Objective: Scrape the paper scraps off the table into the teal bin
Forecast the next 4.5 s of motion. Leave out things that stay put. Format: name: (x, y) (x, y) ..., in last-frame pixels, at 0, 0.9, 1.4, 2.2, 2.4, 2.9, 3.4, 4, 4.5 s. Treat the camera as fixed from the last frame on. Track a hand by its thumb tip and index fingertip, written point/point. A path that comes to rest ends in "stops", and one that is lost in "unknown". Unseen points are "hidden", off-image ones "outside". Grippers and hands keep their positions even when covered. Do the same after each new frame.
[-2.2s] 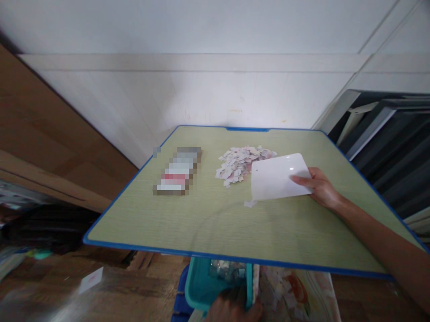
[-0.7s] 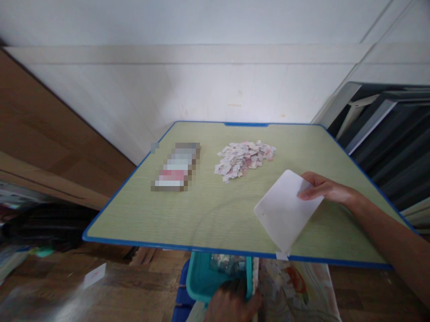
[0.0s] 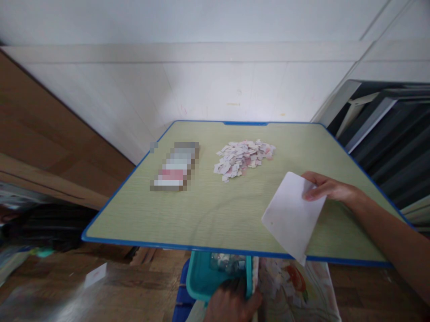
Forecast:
white plastic scraper card: (294, 215) (293, 214) (280, 158) (270, 173) (262, 190) (257, 212) (256, 209) (274, 164) (278, 158)
right hand: (306, 199)/(297, 199) (308, 202)/(297, 200) (292, 165)/(286, 162) (284, 180)/(278, 181) (280, 195)/(268, 193) (279, 210)/(262, 204) (277, 210)/(260, 205) (287, 176)/(281, 171) (285, 170)/(283, 167)

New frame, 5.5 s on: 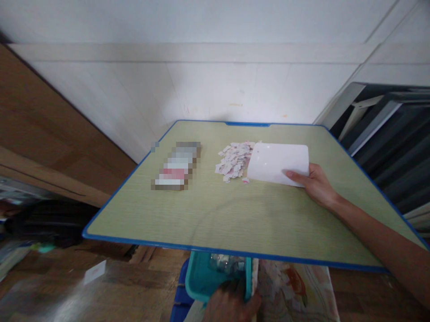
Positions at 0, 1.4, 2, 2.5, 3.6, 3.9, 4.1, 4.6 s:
white plastic scraper card: (279, 164) (279, 171) (278, 178) (279, 183) (288, 202) (293, 200) (293, 200) (287, 201)
right hand: (288, 175)/(284, 170) (289, 178)/(287, 175) (290, 184)/(287, 181) (292, 187)/(286, 182) (306, 202)/(296, 199) (310, 197)/(300, 192) (312, 198)/(301, 193) (304, 200)/(295, 196)

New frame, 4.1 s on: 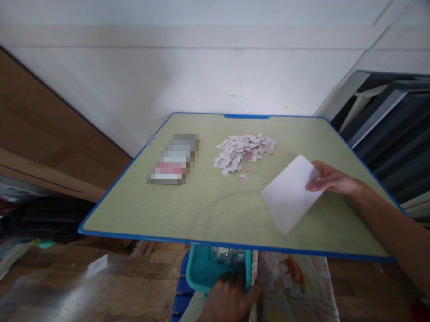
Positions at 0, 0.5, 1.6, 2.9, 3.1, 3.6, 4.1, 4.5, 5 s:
white plastic scraper card: (293, 193) (286, 194) (271, 201) (320, 197) (286, 197) (242, 208) (236, 217) (235, 221) (236, 226)
left hand: (249, 296)/(258, 283) (250, 297)/(259, 283) (246, 298)/(258, 283) (251, 297)/(258, 286) (253, 296)/(257, 287) (252, 298)/(258, 289) (254, 302)/(262, 291) (255, 301)/(263, 290) (251, 290)/(270, 270)
right hand: (312, 190)/(300, 186) (304, 193)/(294, 189) (291, 202)/(275, 193) (321, 216)/(328, 223) (290, 213)/(292, 210) (253, 225)/(254, 228) (250, 231)/(248, 228) (251, 233)/(250, 234) (252, 237)/(258, 244)

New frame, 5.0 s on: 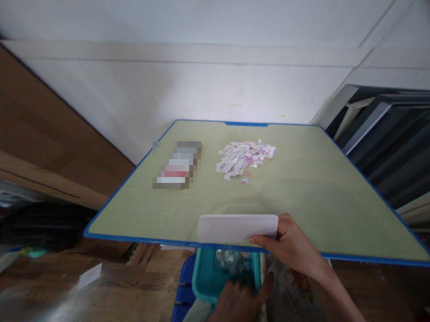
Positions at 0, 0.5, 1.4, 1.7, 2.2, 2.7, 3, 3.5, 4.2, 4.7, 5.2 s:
white plastic scraper card: (238, 229) (236, 237) (276, 158) (272, 162) (290, 200) (301, 221) (281, 169) (278, 159) (259, 199) (256, 209) (286, 151)
pink and white paper scrap: (245, 181) (245, 181) (245, 181) (245, 181) (292, 246) hidden hidden hidden hidden hidden hidden
tan paper scrap: (247, 174) (247, 174) (247, 174) (247, 174) (247, 174) (247, 174) (247, 174) (247, 174) (235, 236) hidden hidden
right hand: (254, 239)/(259, 246) (254, 245)/(251, 247) (286, 165)/(282, 158) (285, 168)/(279, 162) (306, 195)/(292, 192) (318, 210)/(307, 207) (295, 175)/(286, 168) (290, 168)/(284, 161) (278, 203)/(264, 194) (279, 209)/(266, 203) (294, 160)/(290, 151)

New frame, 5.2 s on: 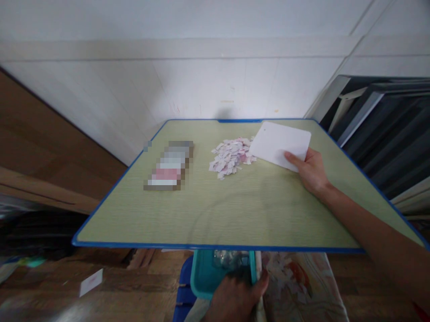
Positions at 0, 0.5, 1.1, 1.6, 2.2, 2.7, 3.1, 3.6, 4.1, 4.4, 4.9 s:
white plastic scraper card: (280, 146) (278, 151) (277, 155) (272, 161) (277, 156) (266, 172) (263, 166) (260, 179) (282, 194) (271, 155) (278, 158)
tan paper scrap: hidden hidden (247, 178) hidden hidden hidden (236, 189) (231, 196) stops
small white paper scraps: hidden hidden hidden hidden (245, 182) (243, 200) (245, 201) (245, 202) (281, 228) stops
right hand: (288, 155)/(284, 146) (288, 159)/(284, 152) (287, 161)/(285, 157) (285, 167)/(282, 162) (286, 162)/(284, 158) (278, 177)/(276, 175) (275, 175)/(271, 170) (276, 185)/(268, 178) (298, 191)/(285, 184) (282, 165)/(277, 159) (287, 163)/(286, 158)

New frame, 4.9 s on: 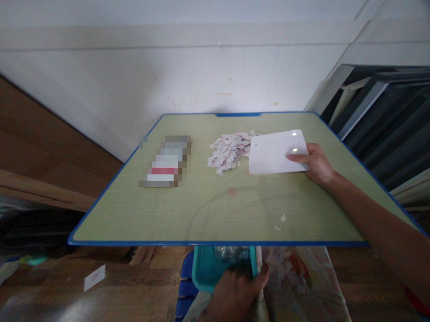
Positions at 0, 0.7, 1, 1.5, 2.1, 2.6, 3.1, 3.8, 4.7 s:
white plastic scraper card: (278, 152) (272, 158) (273, 147) (272, 150) (266, 159) (263, 155) (267, 154) (259, 163) (258, 161)
right hand: (288, 158)/(287, 153) (284, 165)/(281, 162) (284, 156)/(279, 151) (283, 160)/(278, 153) (279, 168)/(274, 164) (275, 166)/(270, 162) (279, 164)/(274, 158) (272, 173)/(266, 169) (270, 171)/(265, 168)

